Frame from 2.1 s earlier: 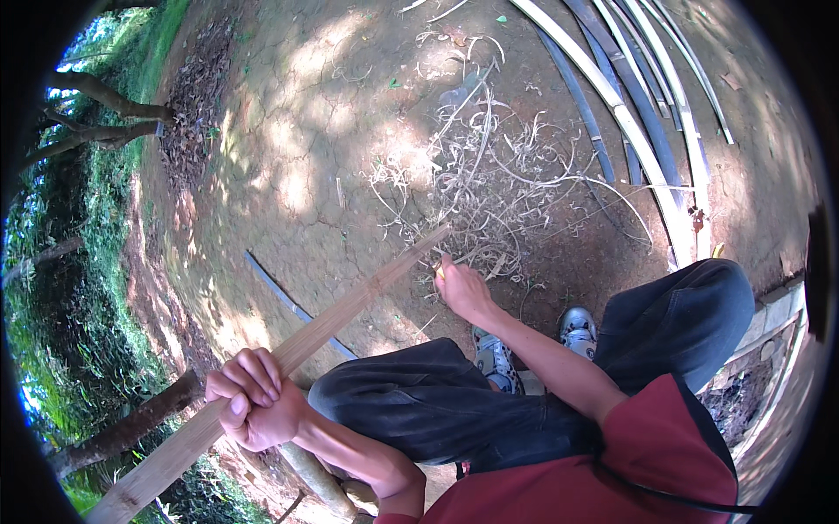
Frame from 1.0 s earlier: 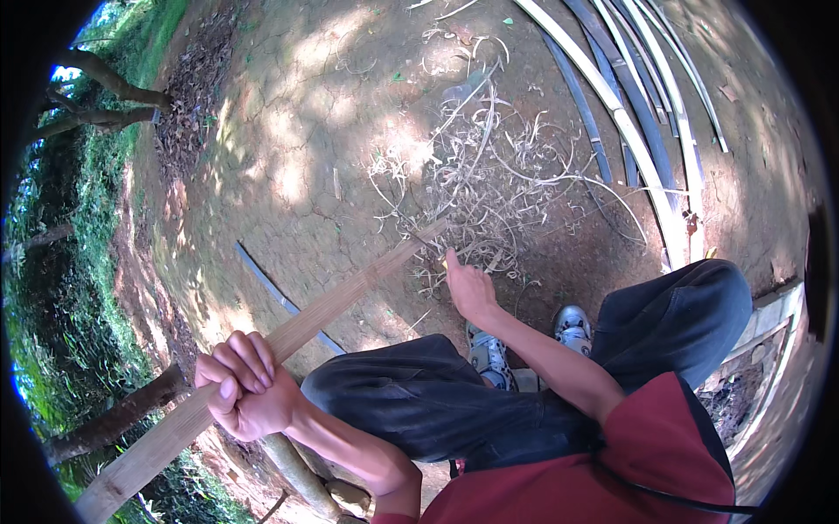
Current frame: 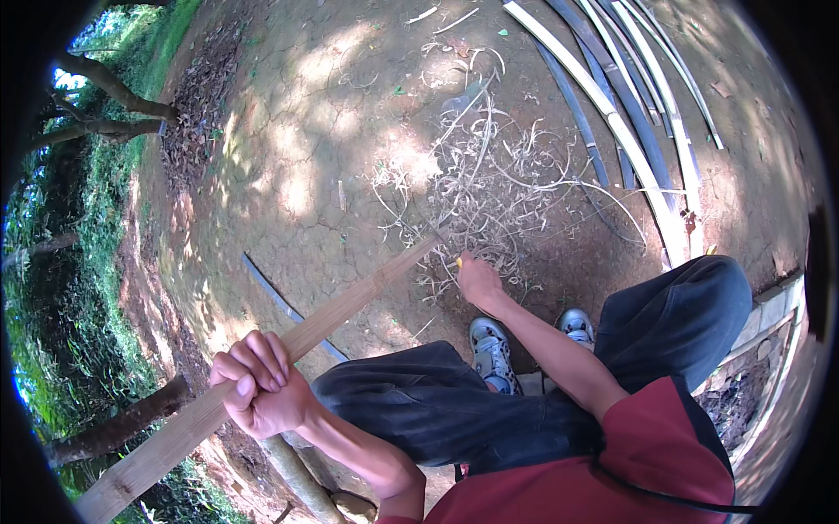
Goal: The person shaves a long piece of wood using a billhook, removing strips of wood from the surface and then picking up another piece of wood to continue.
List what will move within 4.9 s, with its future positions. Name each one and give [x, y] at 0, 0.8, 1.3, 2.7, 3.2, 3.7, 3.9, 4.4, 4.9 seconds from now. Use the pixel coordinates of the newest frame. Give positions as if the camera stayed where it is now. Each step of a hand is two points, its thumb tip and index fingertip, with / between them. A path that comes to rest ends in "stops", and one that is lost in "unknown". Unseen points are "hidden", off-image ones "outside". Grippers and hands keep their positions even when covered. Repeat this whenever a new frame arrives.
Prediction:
billhook with yellow handle: [454, 255] [461, 255] [387, 293] [378, 306] [391, 300] [377, 305] [424, 288] [391, 297] [437, 285]
long split bamboo slat: [315, 327] [312, 339] [302, 350] [311, 359] [301, 358] [302, 361] [299, 368] [316, 365] [338, 363]
left hand: [238, 374]/[250, 392] [249, 386]/[260, 397] [235, 378]/[252, 395] [242, 368]/[261, 388] [237, 368]/[253, 387] [248, 368]/[262, 385] [248, 378]/[262, 391] [277, 390]/[279, 394] [296, 402]/[290, 401]
right hand: [460, 268]/[465, 260] [465, 269]/[468, 258] [421, 312]/[422, 300] [412, 329]/[416, 309] [409, 329]/[414, 308] [412, 329]/[419, 315] [436, 313]/[442, 300] [418, 327]/[424, 307] [445, 311]/[452, 297]

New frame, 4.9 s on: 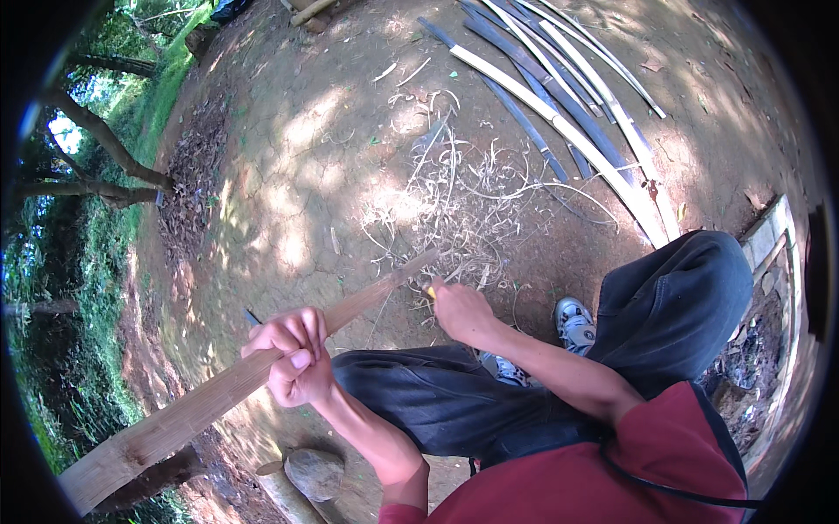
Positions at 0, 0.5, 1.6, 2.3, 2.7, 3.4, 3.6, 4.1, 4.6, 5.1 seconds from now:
billhook with yellow handle: [422, 284] [384, 293] [389, 284] [385, 301] [380, 300] [384, 300] [403, 292] [391, 290] [383, 296] [393, 291]
long split bamboo slat: [334, 317] [330, 310] [334, 310] [311, 313] [316, 322] [316, 327] [314, 325] [314, 324] [312, 312] [312, 312]
left hand: [297, 353]/[293, 363] [294, 347]/[287, 358] [296, 358]/[283, 361] [264, 332]/[266, 348] [273, 336]/[275, 350] [270, 344]/[270, 359] [266, 344]/[264, 356] [266, 348]/[266, 361] [262, 339]/[260, 353] [269, 349]/[261, 356]
right hand: [433, 307]/[438, 294] [415, 316]/[418, 299] [415, 316]/[416, 295] [405, 324]/[407, 306] [408, 321]/[410, 305] [412, 323]/[414, 308] [426, 310]/[426, 299] [412, 318]/[414, 299] [406, 319]/[410, 303] [405, 312]/[409, 295]

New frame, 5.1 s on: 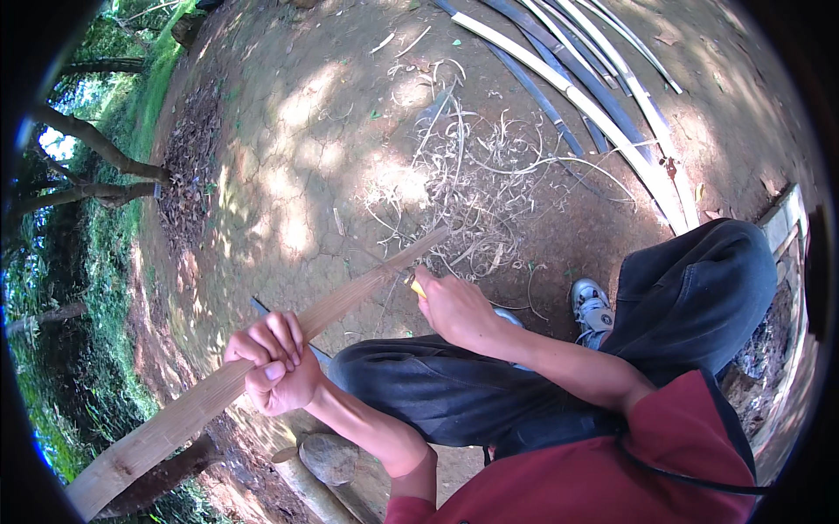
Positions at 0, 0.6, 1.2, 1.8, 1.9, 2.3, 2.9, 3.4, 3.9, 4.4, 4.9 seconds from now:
billhook with yellow handle: [406, 278] [428, 268] [396, 279] [395, 278] [380, 282] [414, 271] [407, 272] [433, 256] [432, 259] [439, 256] [449, 255]
left hand: [274, 361]/[266, 369] [289, 370]/[279, 374] [282, 375]/[275, 378] [269, 368]/[263, 375] [275, 371]/[267, 378] [282, 371]/[274, 378] [281, 376]/[272, 380] [287, 379]/[279, 385] [267, 370]/[262, 377] [280, 367]/[271, 375] [275, 368]/[267, 377]
right hand: [420, 301]/[423, 282] [445, 285]/[441, 276] [426, 301]/[427, 279] [423, 298]/[420, 281] [422, 299]/[421, 282] [441, 286]/[435, 275] [430, 285]/[430, 265] [453, 270]/[451, 262] [444, 271]/[446, 256] [451, 266]/[452, 251] [463, 266]/[462, 260]

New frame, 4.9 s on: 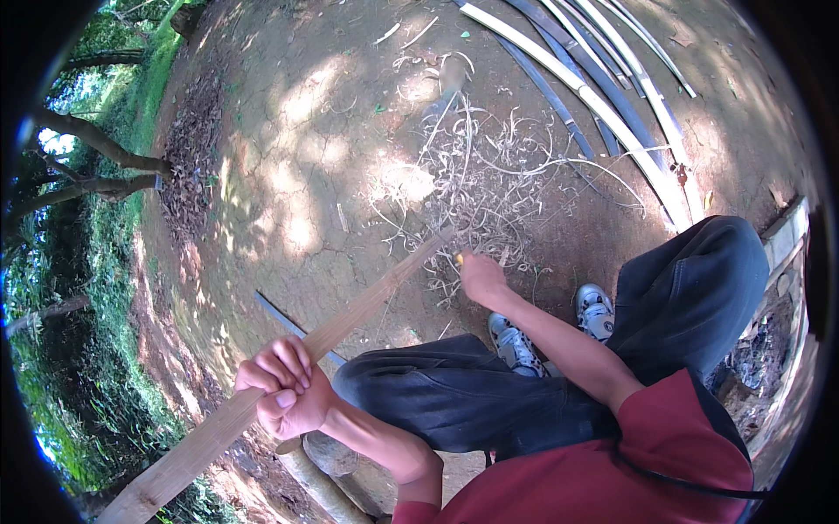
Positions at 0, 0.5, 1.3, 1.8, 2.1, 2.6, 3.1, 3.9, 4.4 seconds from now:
billhook with yellow handle: [456, 255] [477, 231] [444, 129] [457, 132] [450, 151] [475, 156] [490, 178] [489, 199] [494, 207]
long split bamboo slat: [324, 337] [273, 312] [267, 320] [210, 366] [179, 407] [213, 390] [261, 361] [299, 346] [351, 340]
left hand: [283, 391]/[276, 396] [233, 333]/[236, 337] [247, 330]/[235, 322] [175, 377]/[167, 367] [149, 413]/[136, 396] [185, 381]/[181, 369] [237, 345]/[229, 338] [285, 332]/[269, 344] [369, 399]/[357, 400]
right hand: [470, 267]/[469, 260] [485, 238]/[486, 232] [468, 166]/[473, 155] [476, 168]/[481, 157] [469, 183]/[476, 176] [490, 186]/[494, 179] [507, 205]/[513, 199] [505, 223]/[514, 218] [509, 230]/[517, 226]

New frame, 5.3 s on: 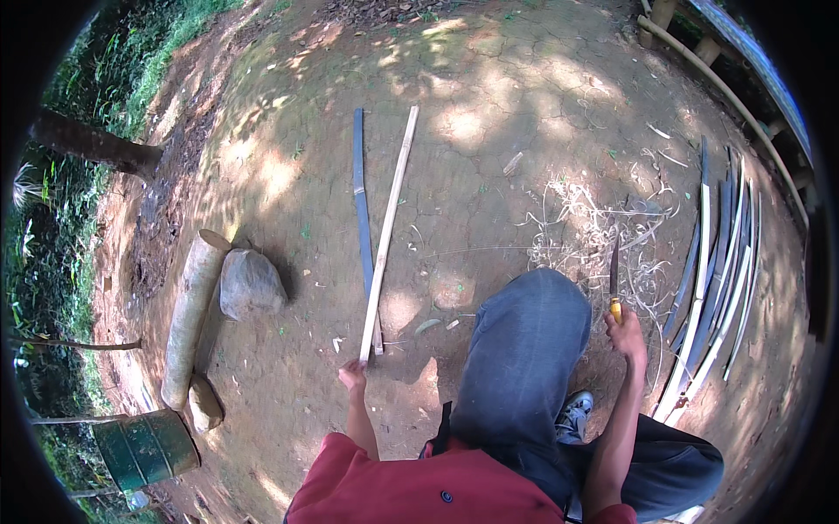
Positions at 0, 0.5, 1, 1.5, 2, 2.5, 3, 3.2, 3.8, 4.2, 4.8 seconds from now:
billhook with yellow handle: [613, 291] [608, 294] [611, 294] [608, 294] [675, 222] [725, 364] [668, 358] [664, 341] [658, 324] [642, 328] [639, 330]
long split bamboo slat: [388, 228] [387, 223] [385, 233] [359, 227] [360, 219] [385, 186] stops
left hand: [366, 361]/[360, 360] [358, 363]/[357, 364] [355, 366]/[356, 366] [353, 370]/[351, 375] [353, 323]/[347, 325] [422, 220]/[423, 208] [490, 185]/[487, 184] [499, 183]/[488, 182] [486, 227]/[473, 222] [488, 231]/[474, 226] [484, 236]/[472, 230]
right hand: [609, 315]/[615, 315] [602, 318]/[609, 311] [607, 319]/[613, 314] [605, 317]/[613, 314] [676, 252]/[678, 251] [722, 379]/[720, 383] [667, 365]/[669, 367] [663, 346]/[666, 347] [655, 332]/[660, 335] [650, 339]/[653, 334] [636, 338]/[639, 342]

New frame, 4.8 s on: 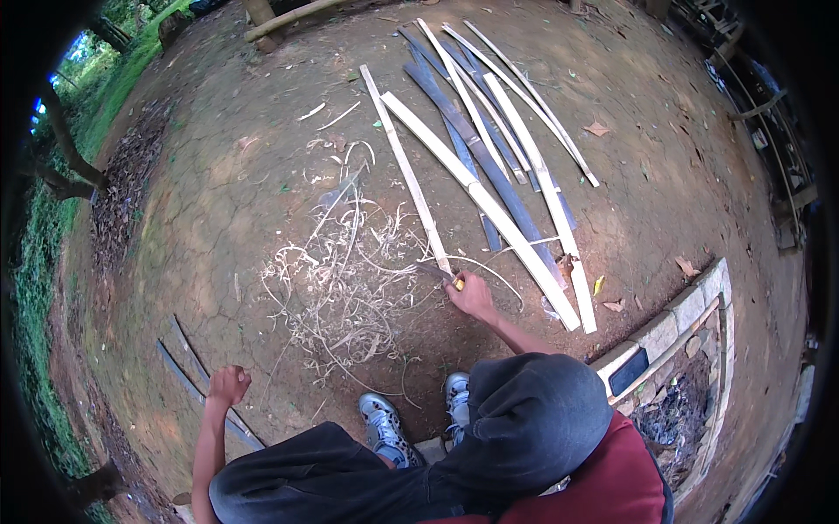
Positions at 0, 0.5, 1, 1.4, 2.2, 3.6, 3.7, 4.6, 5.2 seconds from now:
billhook with yellow handle: [447, 276] [458, 271] [469, 253] [478, 289] [428, 329] [282, 260] [283, 263] [276, 281] [266, 293]
long split bamboo slat: [406, 169] [409, 179] [411, 180] [354, 157] [247, 258] [141, 250] [140, 250] [168, 186] [160, 147]
left hand: [247, 377]/[242, 378] [249, 374]/[243, 376] [264, 350]/[256, 350] [255, 298]/[256, 296] [104, 205]/[111, 175] [210, 287]/[196, 274] [212, 287]/[199, 275] [190, 260]/[198, 253] [47, 233]/[83, 189]
right hand: [449, 287]/[461, 282] [444, 282]/[450, 271] [449, 280]/[445, 274] [440, 327]/[428, 304] [411, 383]/[389, 361] [270, 313]/[272, 278] [269, 313]/[270, 281] [264, 298]/[257, 293] [279, 288]/[263, 269]

